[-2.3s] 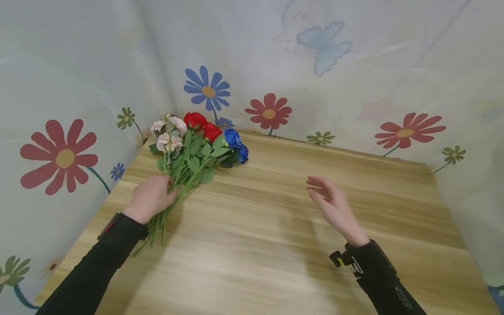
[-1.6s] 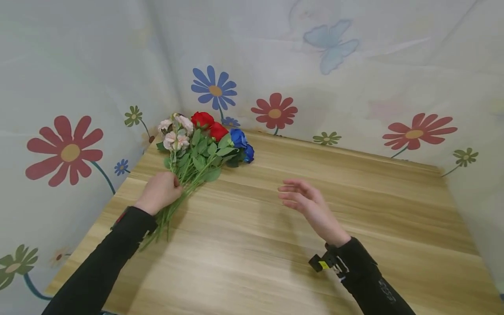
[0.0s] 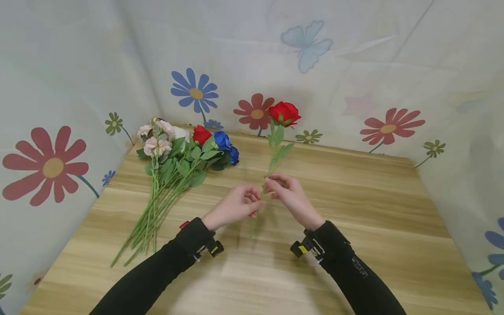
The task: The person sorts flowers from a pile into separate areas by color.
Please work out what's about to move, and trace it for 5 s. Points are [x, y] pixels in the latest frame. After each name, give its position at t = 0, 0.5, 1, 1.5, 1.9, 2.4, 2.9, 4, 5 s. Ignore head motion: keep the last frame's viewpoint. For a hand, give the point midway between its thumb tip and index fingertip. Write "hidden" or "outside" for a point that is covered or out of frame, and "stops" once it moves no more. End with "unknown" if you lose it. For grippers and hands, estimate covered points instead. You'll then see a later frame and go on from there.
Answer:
red rose: [276, 145] [279, 145] [294, 156] [326, 167] [357, 175] [387, 188] [392, 193] hidden [398, 192]
left hand: [266, 200] [273, 205] [255, 191] [242, 180] [240, 178] [239, 180] [237, 180] [224, 179] [179, 178]
right hand: [269, 177] [275, 181] [293, 190] [327, 200] [357, 204] [385, 212] [401, 216] unknown

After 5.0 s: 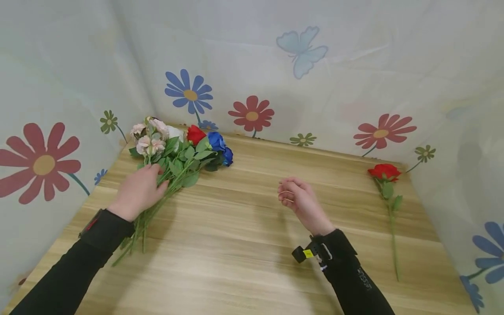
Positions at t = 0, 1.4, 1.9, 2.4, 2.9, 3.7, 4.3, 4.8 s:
red rose: [182, 153] [182, 153] [182, 153] [175, 141] [192, 127] [232, 126] [243, 125] [250, 134]
left hand: [171, 178] [165, 188] [157, 188] [156, 179] [175, 168] [221, 172] [246, 173] [260, 178]
right hand: [284, 181] [260, 189] [261, 189] [264, 190] [267, 193] [268, 196] [265, 199] [260, 199]

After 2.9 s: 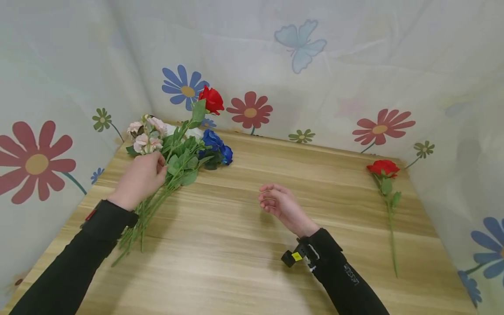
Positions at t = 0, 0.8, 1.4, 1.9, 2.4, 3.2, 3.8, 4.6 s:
red rose: [190, 125] [230, 124] [241, 123] [248, 132] [251, 139] [277, 147] [328, 157] [372, 177]
left hand: [173, 166] [220, 170] [244, 171] [258, 176] [263, 182] [246, 181] [220, 178] [203, 176]
right hand: [266, 191] [267, 195] [263, 197] [258, 197] [257, 201] [285, 205] [334, 209] [385, 224]

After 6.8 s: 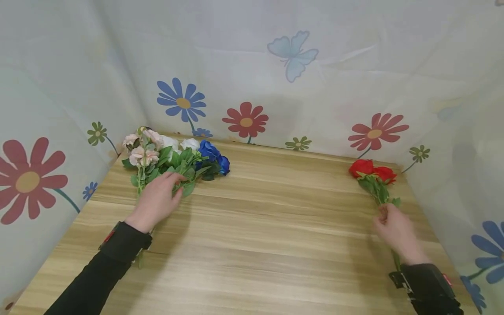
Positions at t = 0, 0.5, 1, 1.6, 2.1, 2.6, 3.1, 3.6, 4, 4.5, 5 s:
pale pink flower sprig: [143, 164] [143, 164] [143, 164] [143, 164] [143, 165] [143, 165] [147, 164] [148, 161] [153, 154] [160, 141] [192, 145]
left hand: [190, 184] [181, 181] [165, 180] [151, 183] [149, 190] [150, 197] [151, 198] [156, 193] [157, 188] [166, 174] [196, 177]
right hand: [377, 212] [322, 187] [283, 182] [262, 191] [259, 193] [256, 195] [257, 196] [258, 196] [259, 197] [258, 197] [251, 202]

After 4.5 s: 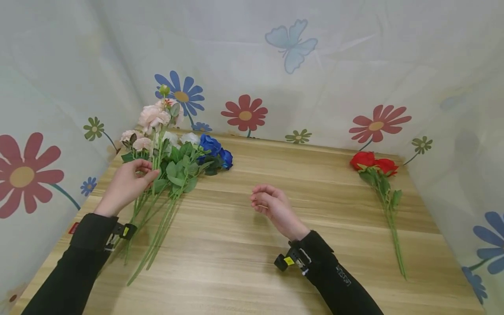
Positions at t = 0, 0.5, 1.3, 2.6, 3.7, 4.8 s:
pale pink flower sprig: [158, 136] [190, 140] [234, 147] [250, 159] [303, 170] [319, 176]
left hand: [166, 169] [196, 173] [240, 184] [247, 187] [197, 183] [185, 187]
right hand: [257, 192] [251, 197] [240, 213] [252, 220] [303, 221] [320, 221]

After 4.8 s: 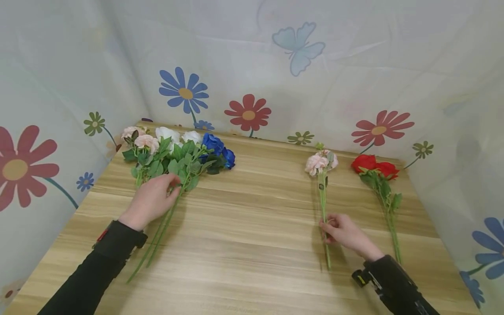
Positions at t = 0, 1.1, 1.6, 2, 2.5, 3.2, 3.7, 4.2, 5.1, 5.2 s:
blue rose: [198, 161] [198, 161] [198, 161] [198, 161] [198, 161] [198, 161] [195, 163] [185, 158] [186, 152] [186, 149]
left hand: [187, 186] [183, 188] [182, 190] [179, 190] [180, 197] [181, 200] [178, 207] [171, 203] [174, 196] [176, 194]
right hand: [321, 222] [322, 223] [325, 212] [310, 193] [289, 188] [282, 191] [278, 192] stops

